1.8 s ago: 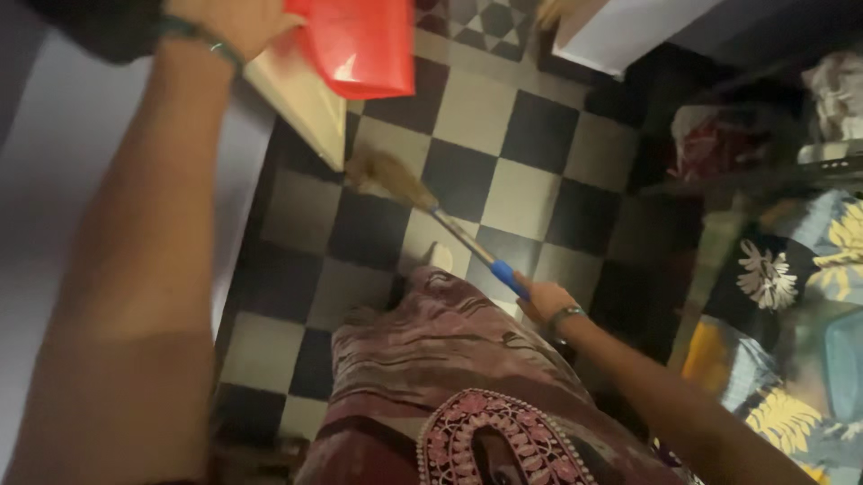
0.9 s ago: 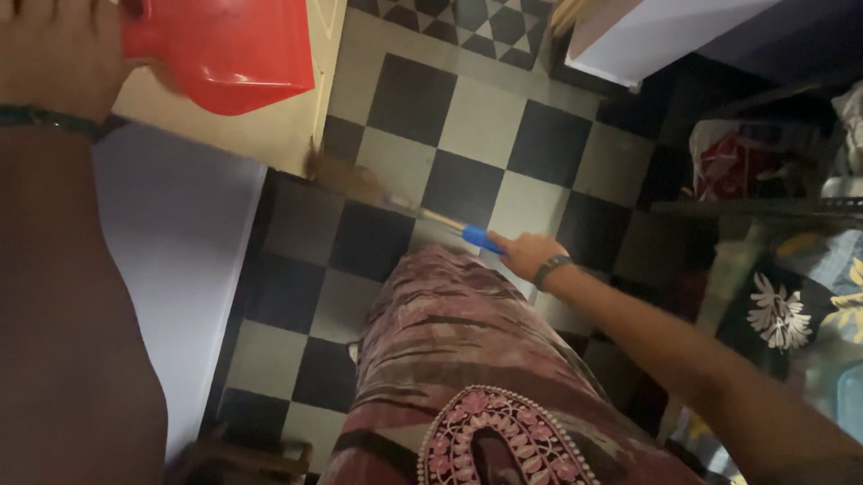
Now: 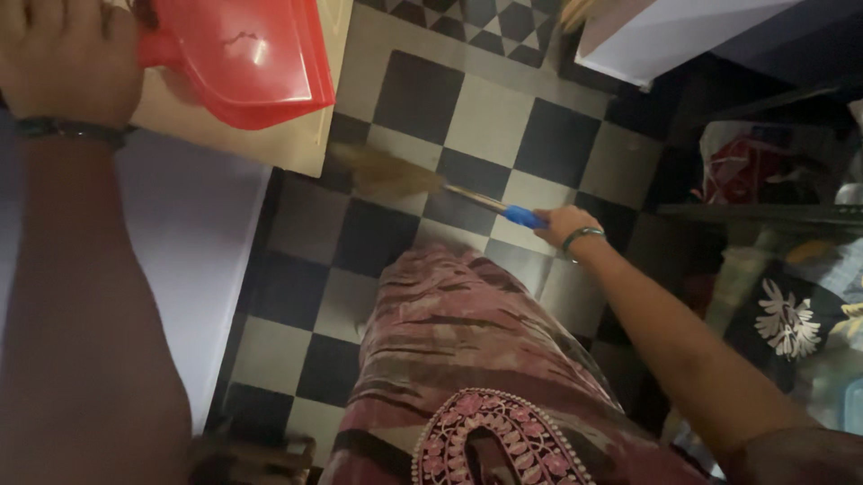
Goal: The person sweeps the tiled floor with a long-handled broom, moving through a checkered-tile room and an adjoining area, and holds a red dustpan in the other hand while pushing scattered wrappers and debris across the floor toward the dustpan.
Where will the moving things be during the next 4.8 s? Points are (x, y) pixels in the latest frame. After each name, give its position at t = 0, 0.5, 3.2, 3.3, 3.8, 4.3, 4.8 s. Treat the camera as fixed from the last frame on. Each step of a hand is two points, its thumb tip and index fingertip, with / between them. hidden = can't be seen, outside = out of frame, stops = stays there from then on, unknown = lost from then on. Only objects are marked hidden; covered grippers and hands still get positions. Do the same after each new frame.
grass broom with blue handle: (452, 190) (448, 156) (500, 230) (521, 204) (564, 250) (434, 264) (494, 263)
red plastic dustpan: (251, 57) (244, 50) hidden (256, 65) (263, 49) (286, 102) (295, 149)
cream panelled door: (243, 139) (215, 131) hidden (226, 144) outside outside outside
left hand: (115, 50)/(91, 29) (89, 44)/(83, 41) unknown
right hand: (536, 230)/(534, 208) (519, 214)/(523, 197) (592, 281)/(595, 267) (602, 273)/(611, 261) (540, 335)/(552, 342) (392, 313)/(409, 326) (431, 364)/(457, 354)

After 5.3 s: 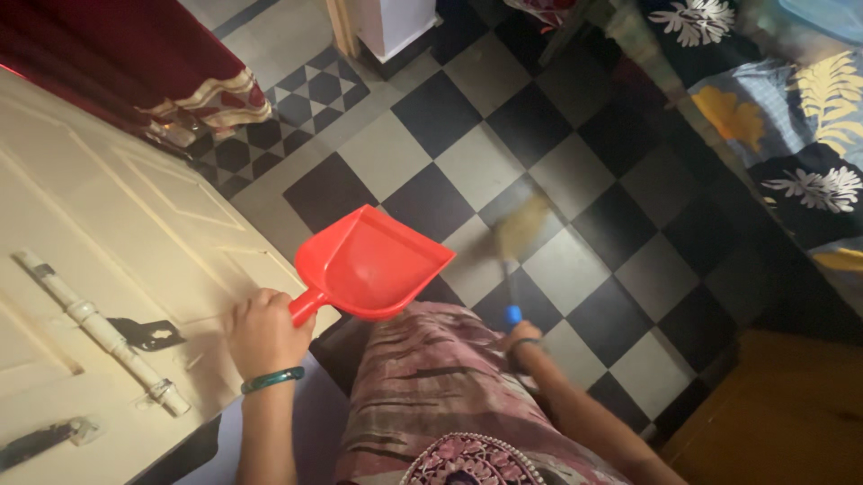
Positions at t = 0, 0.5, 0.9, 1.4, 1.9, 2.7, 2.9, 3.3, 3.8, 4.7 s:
grass broom with blue handle: (512, 272) (460, 199) (580, 246) (437, 175) (630, 207) (449, 141) (400, 139) (524, 186) (385, 241) (611, 400)
red plastic dustpan: (368, 265) (351, 258) (324, 228) (344, 191) (363, 164) (335, 196) (330, 191) (318, 189) (326, 194) (354, 171)
left hand: (307, 310)/(287, 305) (312, 307)/(286, 305) (303, 286)/(280, 290) (326, 233)/(307, 244) (344, 200)/(323, 210) (314, 231)/(296, 241) (305, 225)/(286, 231) (295, 223)/(277, 233) (303, 224)/(283, 232) (323, 198)/(307, 209)
right hand: (497, 337)/(523, 326) (516, 295)/(522, 265) (552, 288)/(559, 294) (491, 252)/(496, 232) (600, 239)/(607, 240) (464, 209)/(473, 191) (436, 203)/(443, 180) (503, 277)/(527, 261) (413, 326)/(418, 302) (570, 403)/(579, 415)

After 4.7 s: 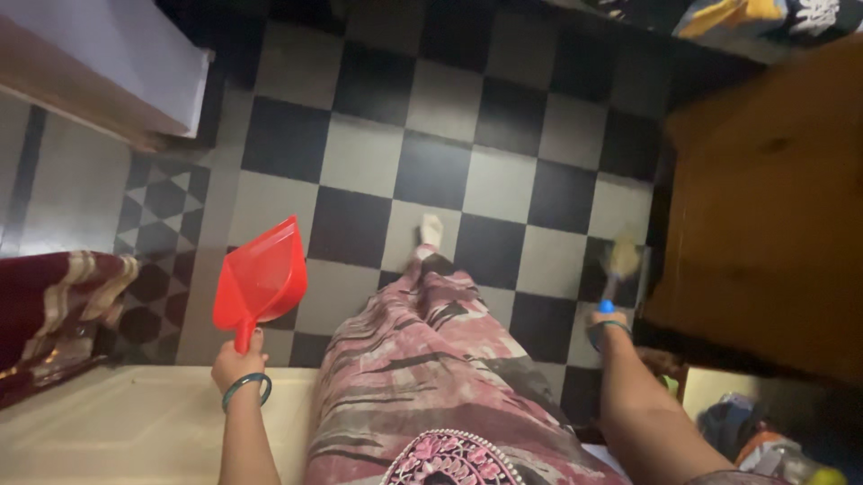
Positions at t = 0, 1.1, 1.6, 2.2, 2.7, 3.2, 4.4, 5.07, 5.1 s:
grass broom with blue handle: (614, 284) (365, 95) (314, 77) (300, 11) outside (277, 76) (259, 114) (407, 237) (428, 235)
red plastic dustpan: (262, 280) (262, 256) (246, 272) (228, 265) (198, 208) (217, 256) (396, 314) (522, 267) (525, 264)
left hand: (257, 329)/(252, 348) (279, 307)/(278, 327) (276, 319)/(284, 338) (251, 305)/(254, 327) (217, 255)/(213, 276) (242, 284)/(245, 305) (449, 298)/(465, 304) (555, 234)/(567, 233) (557, 231)/(570, 230)
right hand: (586, 312)/(599, 313) (425, 161)/(416, 134) (443, 112)/(416, 94) (392, 59)/(386, 34) outside (338, 97)/(336, 86) (328, 77)/(323, 77) (444, 118)/(419, 129) (449, 118)/(429, 125)

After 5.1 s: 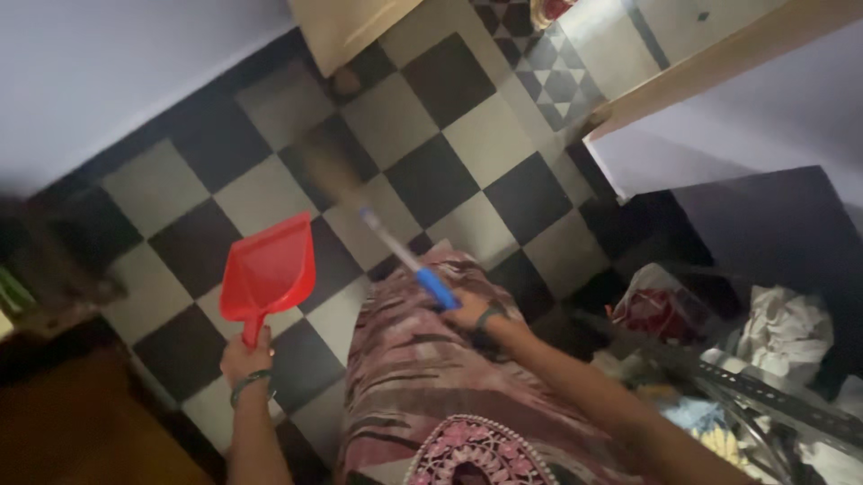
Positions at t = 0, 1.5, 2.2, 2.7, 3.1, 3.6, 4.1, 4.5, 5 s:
grass broom with blue handle: (369, 220) (358, 222) (458, 106) (530, 109) (387, 183) (315, 461) (230, 319) (125, 250) (134, 243)
red plastic dustpan: (268, 272) (240, 388) (255, 281) (246, 319) (230, 450) outside outside outside (166, 438)
left hand: (268, 323)/(258, 337) (268, 433)/(275, 449) (272, 327)/(273, 351) (268, 367)/(270, 384) (267, 475)/outside outside outside outside outside
right hand: (440, 316)/(449, 299) (442, 252)/(447, 248) (512, 170)/(523, 156) (553, 159)/(571, 172) (470, 261)/(474, 241) (368, 429)/(349, 409) (300, 329)/(309, 320) (198, 310)/(205, 301) (219, 265)/(230, 262)

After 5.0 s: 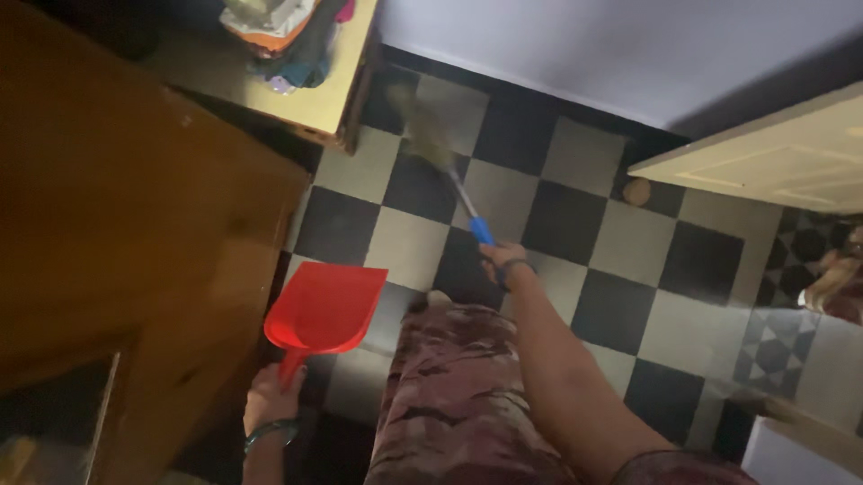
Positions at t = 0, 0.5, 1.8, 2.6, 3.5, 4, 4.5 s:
grass broom with blue handle: (452, 172) (592, 210) (561, 271) (806, 323) (816, 361) (834, 432) (811, 431)
red plastic dustpan: (324, 311) (327, 314) (372, 338) (552, 287) (618, 290) (677, 274) (684, 291)
left hand: (301, 367)/(285, 369) (303, 357)/(285, 361) (355, 380)/(338, 389) (522, 328)/(497, 332) (589, 314)/(560, 310) (636, 295)/(604, 287) (650, 299)/(621, 288)
right hand: (480, 246)/(483, 248) (544, 255)/(540, 262) (570, 346)/(579, 338) (749, 401)/(759, 398) (776, 441)/(792, 434) outside outside

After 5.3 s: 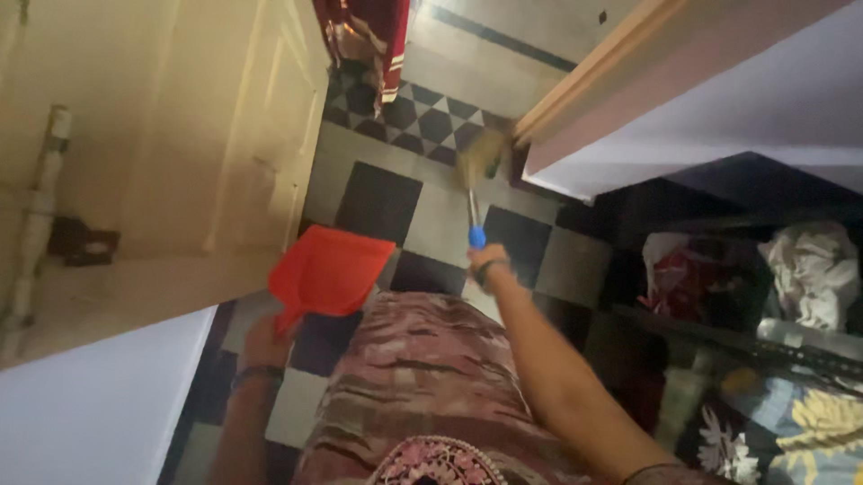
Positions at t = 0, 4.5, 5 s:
grass broom with blue handle: (473, 195) (435, 13) (412, 49)
right hand: (468, 248)/(475, 256) (491, 72)/(494, 64) (490, 101)/(487, 92)

